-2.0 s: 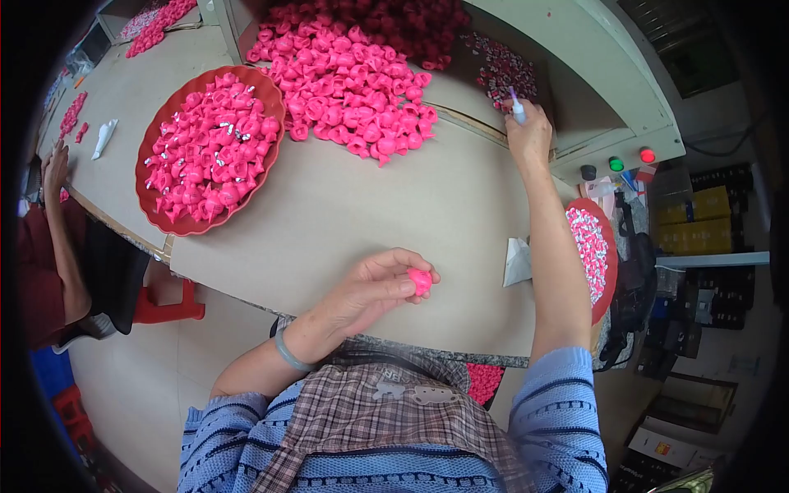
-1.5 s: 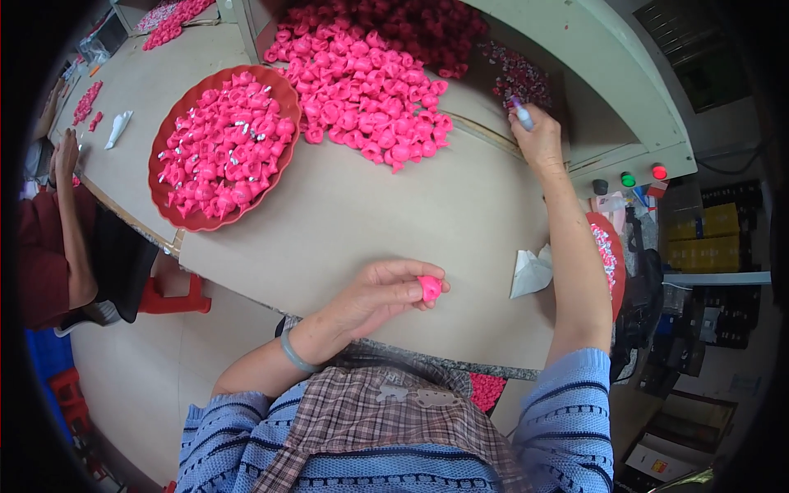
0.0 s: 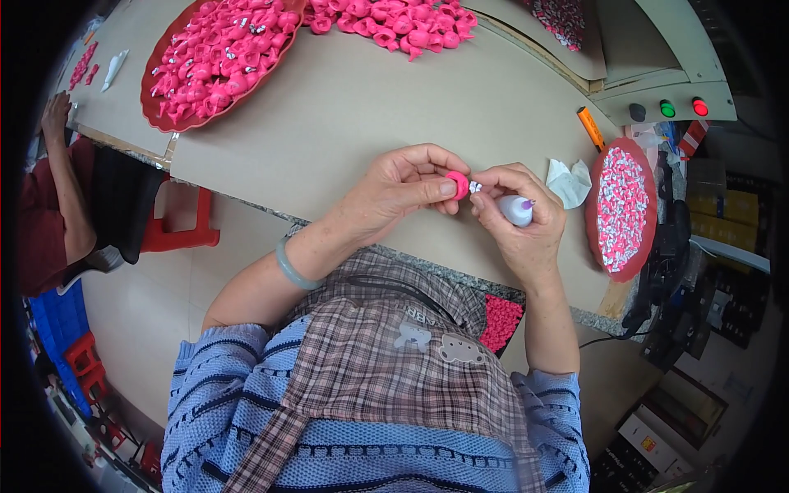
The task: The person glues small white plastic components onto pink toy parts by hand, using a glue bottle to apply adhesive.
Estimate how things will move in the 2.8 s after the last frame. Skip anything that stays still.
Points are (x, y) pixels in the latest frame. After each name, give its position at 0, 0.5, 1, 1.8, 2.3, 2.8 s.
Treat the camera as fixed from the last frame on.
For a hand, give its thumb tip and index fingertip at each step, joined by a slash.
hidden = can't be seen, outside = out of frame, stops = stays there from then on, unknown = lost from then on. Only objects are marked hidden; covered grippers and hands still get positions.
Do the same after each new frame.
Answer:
glue bottle with purple nozzle: (517, 210) (509, 215) (502, 224) (502, 224) (499, 237) (486, 242)
left hand: (452, 185)/(466, 171) (455, 184)/(468, 175) (456, 189)/(464, 184) (454, 187)/(464, 180) (462, 200)/(468, 184) (456, 202)/(464, 187)
right hand: (473, 194)/(477, 176) (465, 196)/(471, 178) (455, 200)/(467, 186) (470, 203)/(475, 182) (476, 199)/(483, 191) (471, 204)/(477, 195)

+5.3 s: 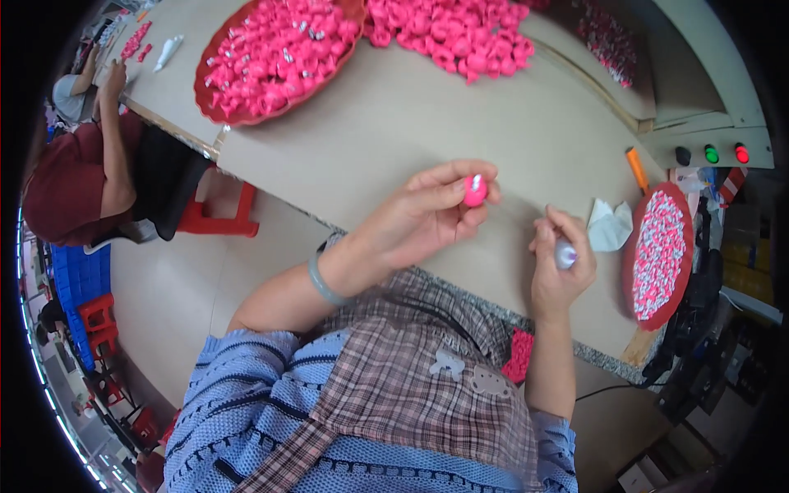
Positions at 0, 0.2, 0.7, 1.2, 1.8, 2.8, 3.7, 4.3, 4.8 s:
glue bottle with purple nozzle: (565, 254) (555, 252) (548, 254) (543, 249) (537, 258) (532, 258) (557, 241) (578, 242) (572, 235)
pink plastic toy part: (475, 190) (461, 186) (427, 186) (434, 186) hidden hidden hidden hidden hidden
small white plastic component: (476, 182) (458, 178) hidden hidden hidden hidden hidden hidden hidden
pink plastic toy part: hidden hidden hidden hidden hidden hidden (424, 102) (392, 102) (392, 102)
left hand: (469, 189)/(497, 172) (455, 174)/(484, 165) (417, 134)/(458, 168) (429, 131)/(440, 184) (315, 40)/(322, 40) (444, 32)/(447, 8) (431, 91)/(442, 81) (488, 189)/(496, 177) (479, 209)/(504, 197)
right hand: (538, 230)/(548, 212) (531, 224)/(537, 210) (525, 226)/(530, 213) (521, 222)/(525, 210) (520, 230)/(523, 221) (517, 234)/(519, 225) (530, 224)/(532, 212) (565, 239)/(579, 205) (561, 236)/(578, 208)

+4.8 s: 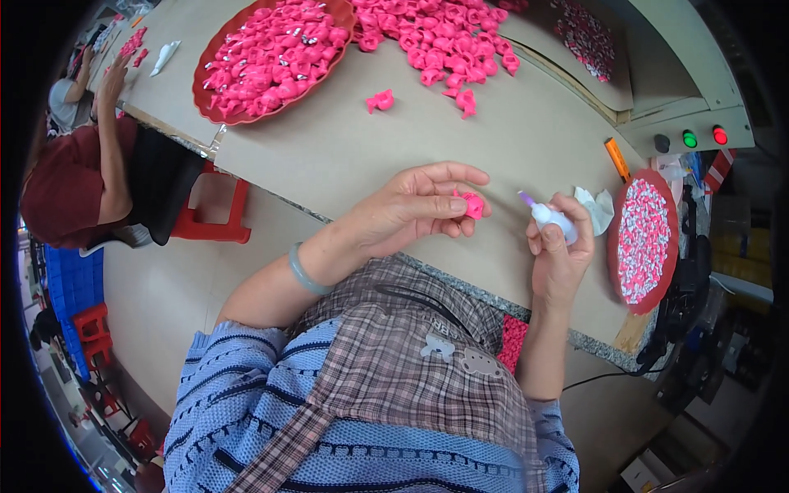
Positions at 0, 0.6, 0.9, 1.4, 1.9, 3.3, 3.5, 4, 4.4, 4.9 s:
glue bottle with purple nozzle: (554, 222) (553, 212) (552, 214) (552, 232) (545, 236) stops
pink plastic toy part: (380, 101) (388, 109) (451, 137) (468, 205) stops
left hand: (463, 199)/(486, 188) (403, 112)/(403, 98) (440, 133)/(451, 118) (456, 197)/(474, 188) (460, 206)/(473, 192) (462, 206)/(464, 203) unknown
right hand: (543, 223)/(558, 197) (556, 212)/(564, 190) (566, 210)/(562, 187) (570, 240)/(575, 201) (558, 247)/(574, 201) (551, 255)/(576, 211) (551, 253)/(575, 210) (549, 254)/(572, 211) (544, 252)/(567, 213) (540, 247)/(566, 210)

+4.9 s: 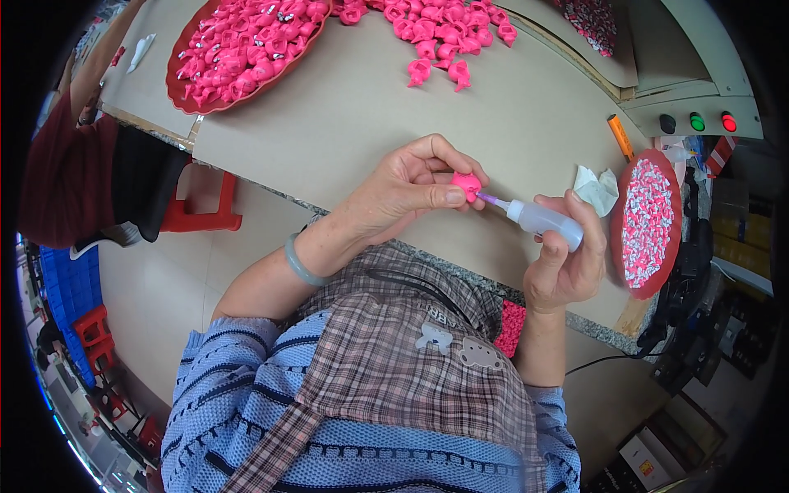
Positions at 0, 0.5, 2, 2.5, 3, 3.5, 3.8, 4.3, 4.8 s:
glue bottle with purple nozzle: (544, 222) (587, 174) (598, 63) (549, 190) (530, 226) (530, 227) (530, 226) (523, 240) (511, 245)
pink plastic toy part: (467, 186) (463, 193) (474, 197) (479, 191) (482, 200) stops
small white plastic component: hidden hidden (568, 65) (510, 183) (495, 204) (494, 205) (495, 203) (496, 204) hidden
left hand: (463, 192)/(462, 173) (453, 192)/(462, 178) (465, 197)/(482, 185) (470, 186)/(484, 180) (480, 194)/(488, 190) (482, 196)/(491, 192) (485, 195)/(491, 190) (488, 203)/(494, 191) (488, 207)/(494, 196)
right hand: (543, 234)/(572, 193) (575, 177)/(591, 156) (572, 66)/(566, 60) (510, 191)/(510, 169) (500, 218)/(499, 193) (491, 213)/(498, 195) (488, 209)/(499, 191) (502, 210)/(509, 198) (498, 214)/(504, 203)

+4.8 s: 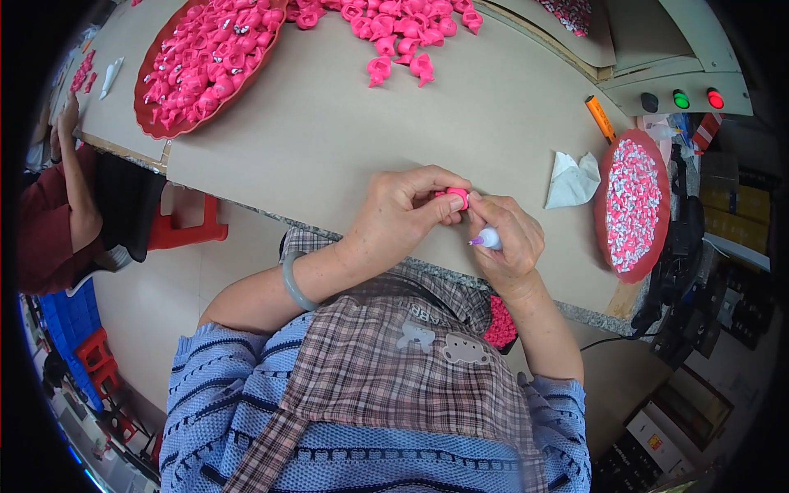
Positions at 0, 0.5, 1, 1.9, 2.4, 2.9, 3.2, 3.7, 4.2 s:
glue bottle with purple nozzle: (488, 238) (487, 236) (487, 235) (486, 232) (496, 232) (504, 222) (500, 221) (496, 218) (494, 217)
pink plastic toy part: (456, 197) (455, 198) (453, 196) (453, 193) (454, 189) (430, 186) (421, 180) stops
small white plastic component: hidden hidden hidden hidden (466, 192) (422, 178) (413, 172) (403, 178) hidden
left hand: (461, 201)/(467, 189) (458, 202)/(465, 188) (457, 200)/(463, 186) (456, 197)/(462, 183) (452, 191)/(464, 175) (420, 174)/(453, 167) (410, 172)/(441, 162) (395, 164)/(432, 153) (387, 148)/(429, 156)
right hand: (473, 206)/(477, 195) (472, 206)/(477, 194) (471, 204)/(475, 191) (473, 201)/(474, 189) (473, 201)/(481, 183) (475, 197)/(483, 177) (473, 198)/(479, 178) (470, 196)/(475, 178) (468, 197)/(473, 181)

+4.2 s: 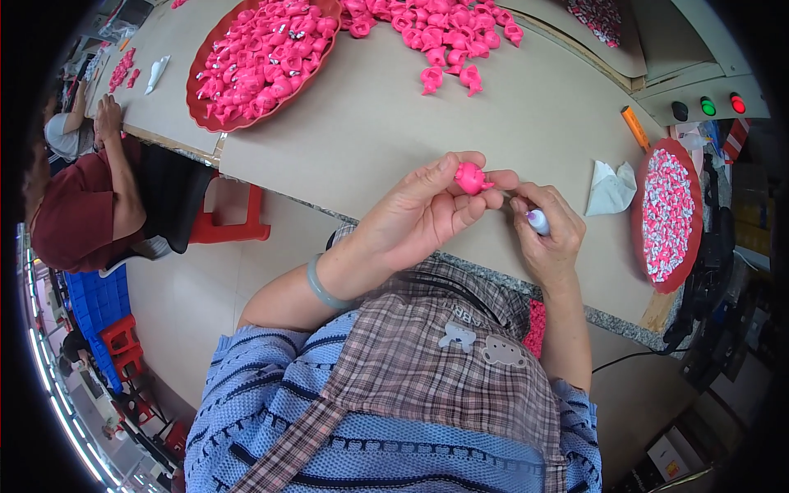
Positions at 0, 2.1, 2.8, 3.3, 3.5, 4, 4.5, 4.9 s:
glue bottle with purple nozzle: (538, 221) (526, 226) (520, 224) (521, 222) (524, 221) (535, 215) (559, 209) (559, 221)
left hand: (442, 150)/(480, 159) (479, 208)/(492, 178) (481, 214)/(493, 176) (482, 215)/(491, 176) (477, 207)/(486, 172) stops
right hand: (513, 202)/(519, 185) (488, 208)/(500, 188) (487, 211)/(494, 186) (485, 209)/(495, 187) (498, 216)/(516, 179) (524, 218)/(532, 194) (550, 209)/(569, 178) (565, 225)/(583, 184)

